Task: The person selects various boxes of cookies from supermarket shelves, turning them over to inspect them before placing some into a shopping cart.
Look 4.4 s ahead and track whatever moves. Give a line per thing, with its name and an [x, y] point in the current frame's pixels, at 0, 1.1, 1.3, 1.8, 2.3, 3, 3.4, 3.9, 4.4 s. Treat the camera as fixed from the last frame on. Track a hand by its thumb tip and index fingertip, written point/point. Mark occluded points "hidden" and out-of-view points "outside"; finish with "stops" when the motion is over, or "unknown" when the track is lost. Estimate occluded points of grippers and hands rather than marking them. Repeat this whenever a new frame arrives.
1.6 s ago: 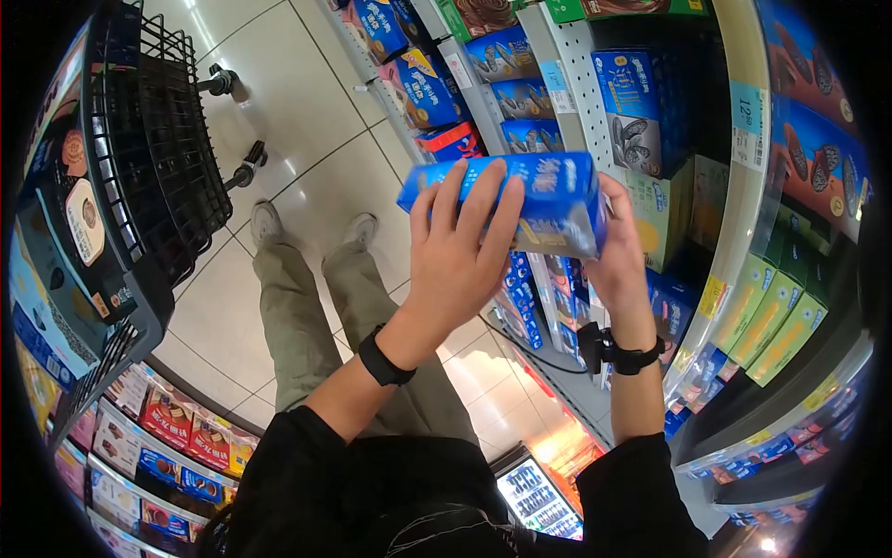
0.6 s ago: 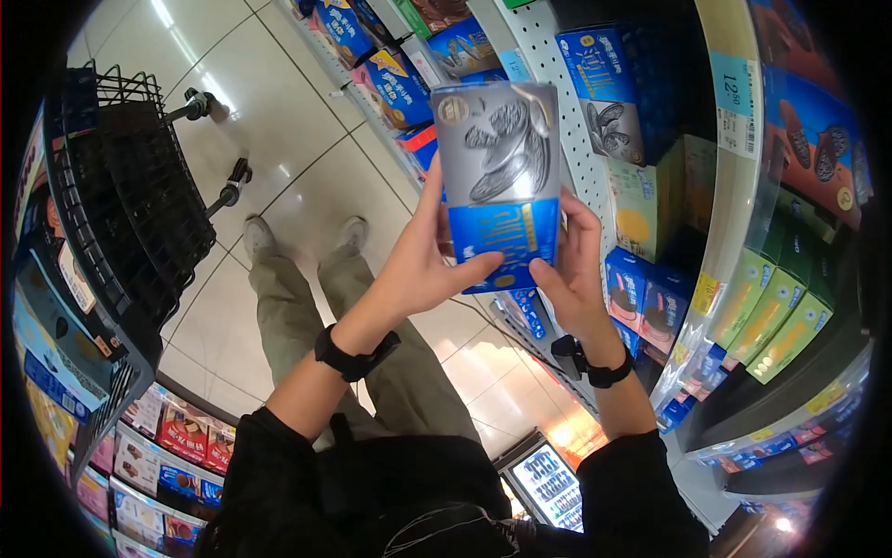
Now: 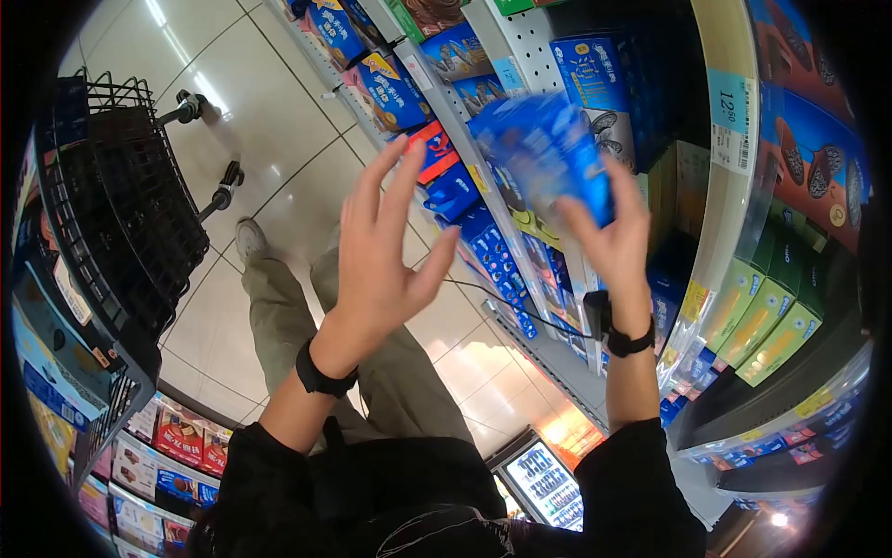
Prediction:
blue and silver Oreo Thins box: [544, 158] [584, 110] stops
blue and brown Oreo Thins box: [53, 393] [53, 393] [53, 393] [53, 393] [53, 394] hidden hidden outside [621, 480]
blue and silver Oreo Thins box: hidden hidden hidden hidden hidden hidden hidden [476, 530] [574, 472]
left hand: [440, 227]/[425, 147] [327, 381]/[325, 335] [221, 457]/[206, 423] unknown
right hand: [562, 202]/[591, 161] [582, 155]/[637, 119] [499, 211]/[544, 148] unknown

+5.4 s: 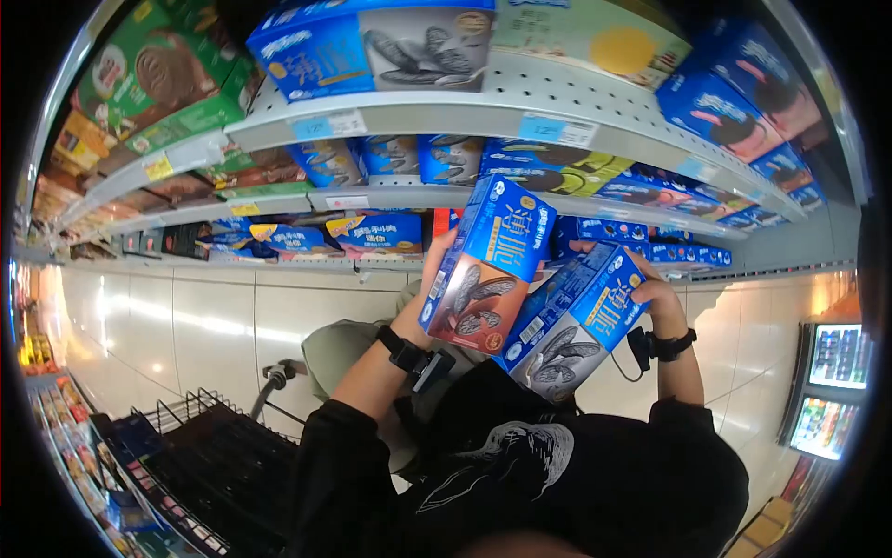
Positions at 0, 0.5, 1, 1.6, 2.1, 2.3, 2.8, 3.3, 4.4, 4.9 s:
blue and brown Oreo Thins box: [488, 265] [499, 299] [496, 378] [498, 353] [510, 345] [512, 341] [425, 308] [459, 296] stops
blue and silver Oreo Thins box: [574, 321] [567, 320] [558, 310] [566, 243] [557, 241] [541, 237] [583, 203] [501, 283] outside outside
blue and silver Oreo Thins box: hidden hidden [551, 393] [556, 342] [559, 335] [562, 325] [472, 271] [498, 255] [494, 240] [500, 246]
left hand: [450, 220]/[510, 228] [483, 263]/[517, 272] [507, 316]/[529, 317] [479, 321]/[508, 325] [507, 321]/[520, 313] [508, 328]/[522, 315] [383, 311]/[423, 263] [440, 283]/[461, 250] [425, 285]/[449, 248] [433, 290]/[458, 253]
right hand: [639, 299]/[584, 249] [605, 278]/[566, 248] [612, 275]/[579, 250] [627, 251]/[605, 229] [621, 250]/[609, 230] [603, 250]/[605, 216] [712, 175]/[686, 95] [445, 215]/[448, 170] outside outside

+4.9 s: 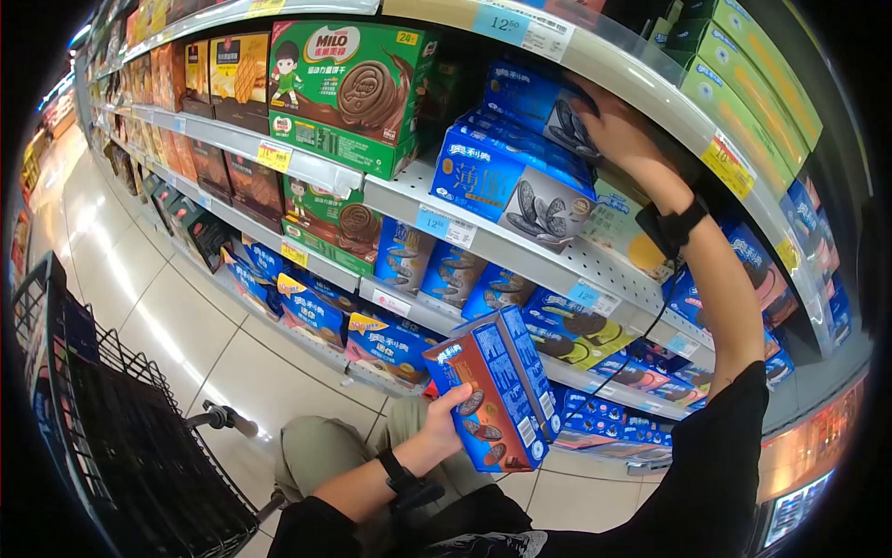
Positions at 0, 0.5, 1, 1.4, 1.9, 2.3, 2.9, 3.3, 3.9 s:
blue and brown Oreo Thins box: [482, 400] [476, 398] [471, 388] [465, 388] [461, 392] [452, 418] [465, 414] [472, 408] [469, 403]
blue and silver Oreo Thins box: [544, 107] [546, 105] [550, 113] [571, 143] [571, 143] [571, 143] [571, 143] [571, 143] hidden
blue and silver Oreo Thins box: [527, 374] [521, 370] [515, 364] [508, 343] [534, 330] [504, 360] [537, 338] [548, 311] [549, 107]
left hand: [467, 389]/[489, 372] [455, 388]/[479, 371] [446, 381]/[475, 362] [434, 378]/[470, 348] [421, 381]/[470, 350] [421, 377]/[467, 361] [425, 406]/[464, 367] [441, 399]/[478, 343] [440, 392]/[474, 368]
right hand: [572, 103]/[571, 73] [566, 88]/[573, 59] [576, 158]/[565, 116] [531, 383]/[517, 310] [572, 355]/[567, 279] [536, 364]/[518, 317] [554, 356]/[548, 298] [580, 335]/[575, 271] [577, 140]/[566, 99]

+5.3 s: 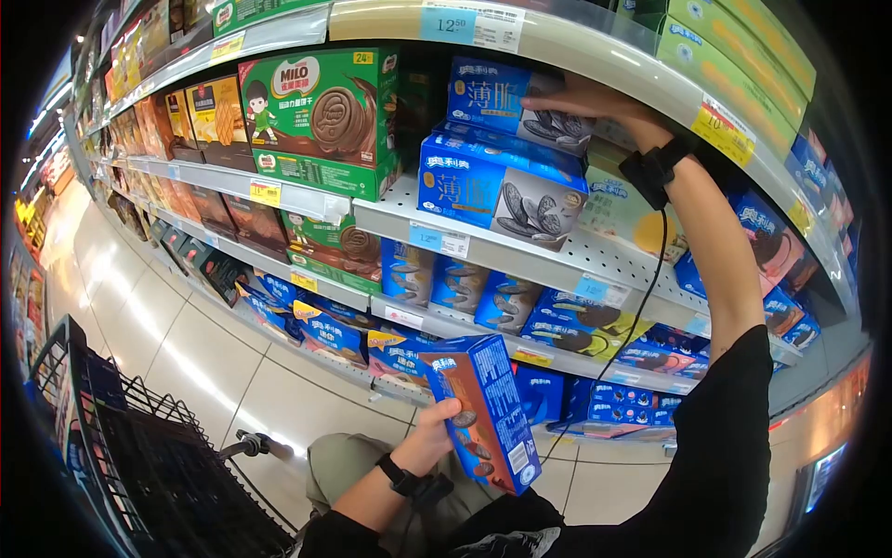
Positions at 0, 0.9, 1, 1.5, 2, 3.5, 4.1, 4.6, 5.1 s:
blue and brown Oreo Thins box: [482, 414] [482, 356] [479, 356] [657, 167] hidden hidden outside outside outside
blue and silver Oreo Thins box: [520, 106] [505, 131] stops
left hand: [451, 403]/[481, 380] [437, 325]/[463, 318] [431, 326]/[449, 317] outside/[594, 42] unknown
right hand: [524, 107]/[536, 52] [556, 125]/[560, 97] [558, 154]/[556, 120] unknown

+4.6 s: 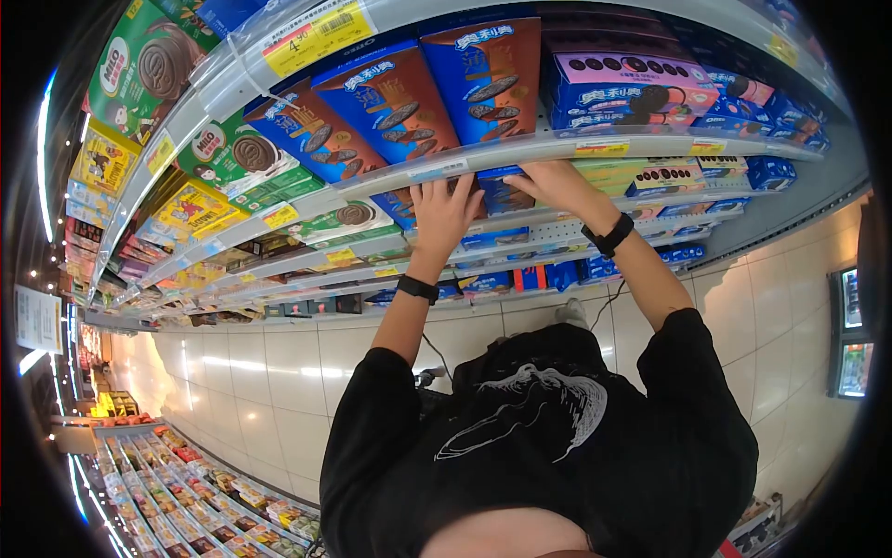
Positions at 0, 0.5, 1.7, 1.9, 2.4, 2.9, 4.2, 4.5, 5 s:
blue and silver Oreo Thins box: [350, 465] [350, 465] [350, 465] [350, 465] [346, 467] [363, 475] [617, 497] [597, 456] [519, 365]
left hand: [480, 194]/[467, 164] [476, 185]/[471, 164] [460, 504]/[447, 505] [417, 553]/[407, 553] [373, 538]/[364, 534] [403, 525]/[394, 517] [593, 508]/[624, 485] [573, 472]/[593, 450] [503, 380]/[516, 366]
right hand: [508, 181]/[505, 152] [507, 173]/[504, 150] [483, 361]/[456, 356] [450, 404]/[421, 402] [352, 470]/[329, 458] [368, 482]/[353, 473] [657, 496]/[662, 475] [634, 444]/[636, 424] [539, 401]/[539, 372]

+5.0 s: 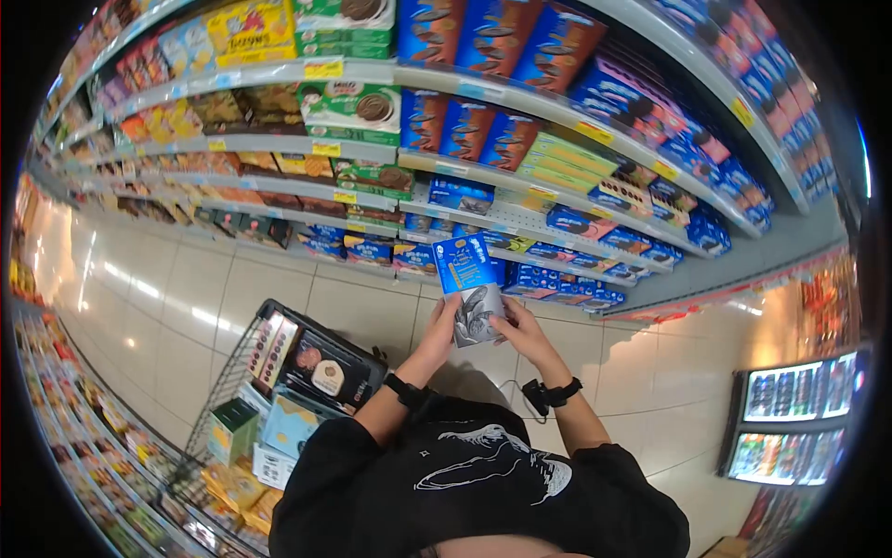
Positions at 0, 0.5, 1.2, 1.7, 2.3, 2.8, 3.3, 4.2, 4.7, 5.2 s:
blue and silver Oreo Thins box: [470, 289] [460, 212] [465, 167] [467, 164] [461, 181] stops
dark wire shopping cart with groceries: [279, 425] [279, 425] [279, 425] [279, 425] [279, 425] [270, 464] [265, 459] [271, 447] [265, 442] [299, 436]
left hand: [454, 296]/[464, 292] [457, 268]/[444, 258] [478, 261]/[474, 257] [472, 256]/[467, 252] [405, 323]/[394, 317] [329, 489]/[320, 489] [316, 490]/[316, 495] [314, 489]/[318, 495] [318, 487]/[320, 492] [354, 494]/[341, 489]
right hand: [489, 319]/[489, 299] [490, 230]/[491, 204] [488, 183]/[494, 163] [489, 171]/[495, 151] [435, 301]/[416, 280] [362, 392]/[344, 366] [362, 392]/[352, 372] [358, 387]/[349, 370] [358, 383]/[351, 366] [406, 399]/[401, 381]

